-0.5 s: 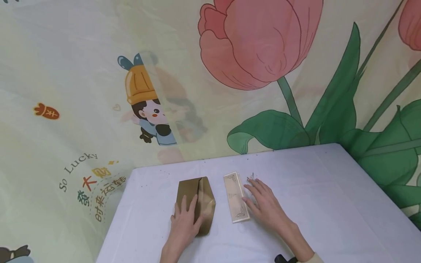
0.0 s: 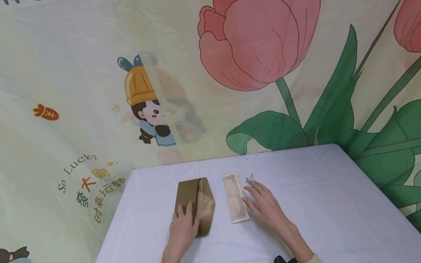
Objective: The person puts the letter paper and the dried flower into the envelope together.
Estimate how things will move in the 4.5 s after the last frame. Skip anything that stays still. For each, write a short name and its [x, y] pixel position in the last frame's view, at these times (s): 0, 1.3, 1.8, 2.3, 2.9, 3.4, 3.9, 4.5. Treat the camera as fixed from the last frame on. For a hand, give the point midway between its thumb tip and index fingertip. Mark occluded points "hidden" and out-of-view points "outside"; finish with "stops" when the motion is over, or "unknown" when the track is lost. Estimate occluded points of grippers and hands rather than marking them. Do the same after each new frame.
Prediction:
left hand: [193, 209] [192, 212] [192, 212] [192, 213] [191, 212] [191, 212] [195, 217] [198, 231]
right hand: [242, 195] [230, 203] [222, 208] [211, 216] [203, 223] [202, 226] stops

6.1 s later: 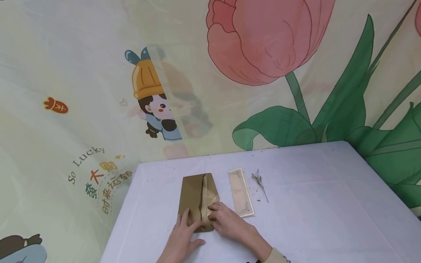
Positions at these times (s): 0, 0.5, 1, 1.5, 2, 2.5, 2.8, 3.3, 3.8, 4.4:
left hand: [203, 235] [203, 225] stops

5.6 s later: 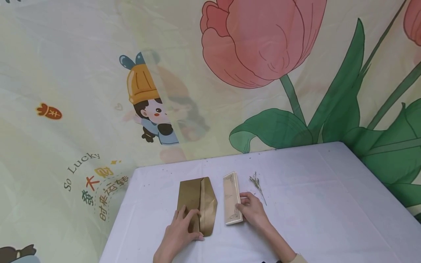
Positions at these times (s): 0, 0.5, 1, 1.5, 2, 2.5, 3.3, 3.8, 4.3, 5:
folded cream letter paper: [232, 199] [229, 197] [223, 198] [218, 197] [215, 198] [213, 199] [209, 201] [206, 203] stops
right hand: [237, 202] [233, 201] [227, 202] [222, 201] [218, 202] [215, 203] [211, 205] [208, 209] [206, 210] [204, 211]

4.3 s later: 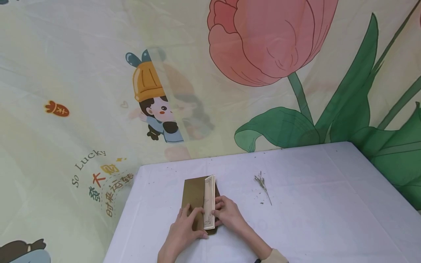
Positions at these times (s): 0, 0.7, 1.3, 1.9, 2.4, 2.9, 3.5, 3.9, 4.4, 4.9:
right hand: [211, 209] [209, 210] [207, 210] [205, 210] [204, 210] [204, 210] [204, 210] stops

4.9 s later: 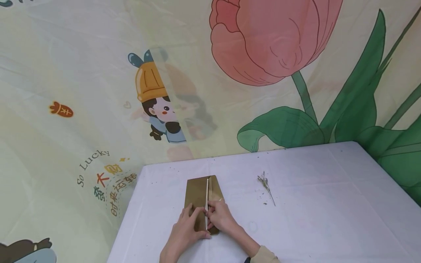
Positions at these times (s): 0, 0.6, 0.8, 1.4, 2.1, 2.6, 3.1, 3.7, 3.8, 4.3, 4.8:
right hand: [203, 212] [205, 211] [204, 212] [203, 217] [212, 215] [219, 210] [231, 203] [245, 194] [247, 193] [260, 189] [267, 191]

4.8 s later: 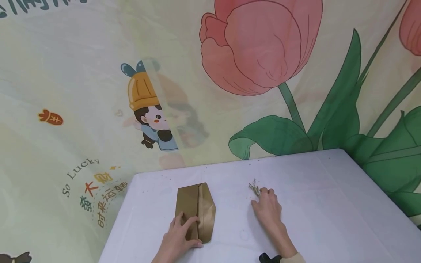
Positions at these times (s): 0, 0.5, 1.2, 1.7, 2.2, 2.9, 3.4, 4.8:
dried flower sprig: [256, 191] [255, 191] [254, 191] [253, 191] [248, 192] [240, 193] [233, 194] [218, 199]
right hand: [257, 197] [261, 201] [260, 201] [259, 200] [253, 202] [243, 204] [236, 205] [219, 210]

